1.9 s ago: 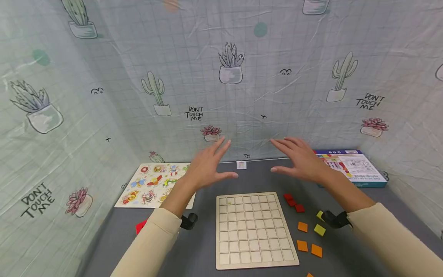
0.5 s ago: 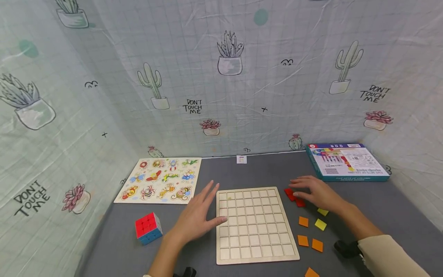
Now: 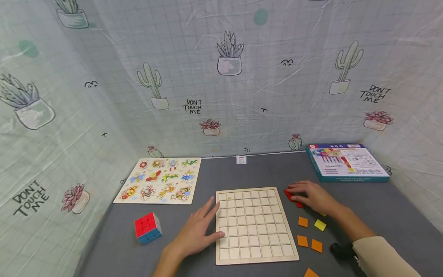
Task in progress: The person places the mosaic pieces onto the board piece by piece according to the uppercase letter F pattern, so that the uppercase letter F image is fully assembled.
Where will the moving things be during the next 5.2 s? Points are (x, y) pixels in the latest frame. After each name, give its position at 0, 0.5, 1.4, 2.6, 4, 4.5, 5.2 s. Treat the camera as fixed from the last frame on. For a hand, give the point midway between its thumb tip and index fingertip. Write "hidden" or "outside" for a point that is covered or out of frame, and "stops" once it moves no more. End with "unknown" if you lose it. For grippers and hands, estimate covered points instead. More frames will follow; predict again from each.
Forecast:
red square mosaic tile: (288, 192) (289, 193) (287, 193) (241, 198) (239, 202) stops
left hand: (221, 218) (220, 226) stops
right hand: (289, 195) (290, 195) (288, 194) (241, 202) (238, 204) (238, 205) (267, 194)

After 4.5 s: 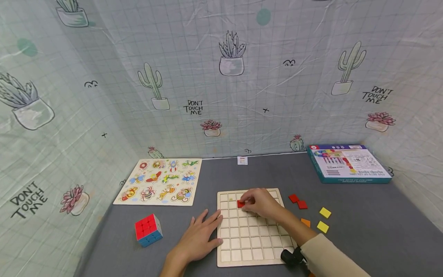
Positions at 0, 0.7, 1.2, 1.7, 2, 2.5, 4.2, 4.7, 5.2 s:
red square mosaic tile: (293, 199) (293, 199) (293, 199) (294, 199) (293, 199) (292, 200) (259, 187) (250, 201) (249, 204)
right hand: (240, 206) (269, 195) (289, 193) (292, 198) (291, 201) (291, 203) (259, 190) (250, 203) (249, 205)

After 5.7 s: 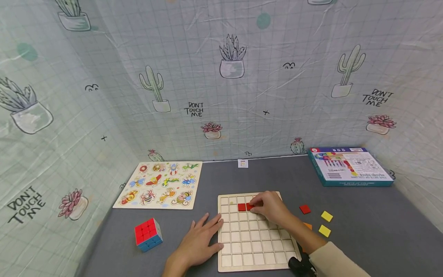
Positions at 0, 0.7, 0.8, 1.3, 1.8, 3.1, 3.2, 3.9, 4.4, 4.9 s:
red square mosaic tile: (305, 209) (305, 209) (305, 209) (305, 209) (305, 209) (305, 209) (304, 209) (304, 210) (304, 209) (294, 200)
right hand: (249, 208) (250, 209) (250, 209) (249, 209) (250, 207) (301, 209) (302, 211) (304, 213) (302, 212) (292, 202)

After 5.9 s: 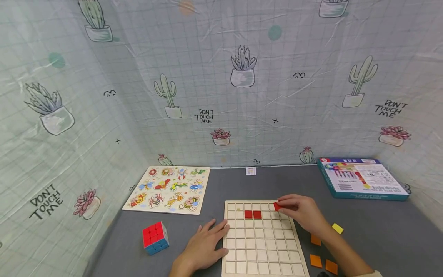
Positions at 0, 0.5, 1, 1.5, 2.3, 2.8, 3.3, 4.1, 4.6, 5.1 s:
red square mosaic tile: (277, 206) (266, 213) stops
right hand: (277, 209) (265, 214) (264, 216) (265, 217) (265, 217) (265, 218) (276, 210) (309, 236) (314, 244) (314, 243)

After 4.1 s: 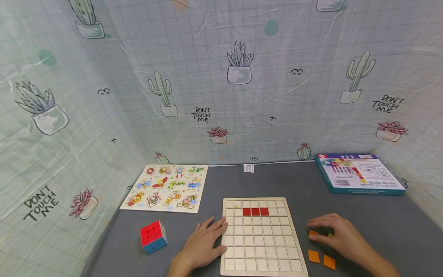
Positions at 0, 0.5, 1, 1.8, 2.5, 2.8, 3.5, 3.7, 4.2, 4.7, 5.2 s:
orange square mosaic tile: (314, 234) (314, 235) (313, 234) (300, 224) (284, 224) (270, 222) (249, 220) stops
right hand: (307, 233) (312, 240) (312, 240) (299, 228) (280, 227) (266, 223) (247, 221) (245, 222) (245, 222) (246, 223) (250, 220)

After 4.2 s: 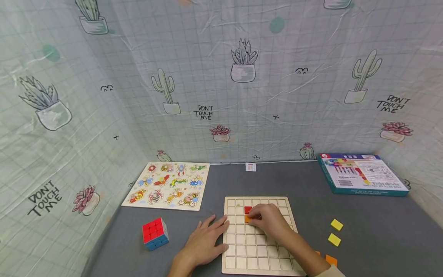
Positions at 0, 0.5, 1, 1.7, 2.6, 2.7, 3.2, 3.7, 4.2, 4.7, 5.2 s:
orange square mosaic tile: (318, 253) (318, 253) (318, 253) (318, 253) (316, 257) (315, 256) (304, 240) (276, 229) (254, 228) (250, 228) (249, 228)
right hand: (246, 221) (247, 222) (252, 219) (294, 221) (314, 260) (314, 259) (300, 243) (272, 231) (252, 231) (249, 231) (247, 232)

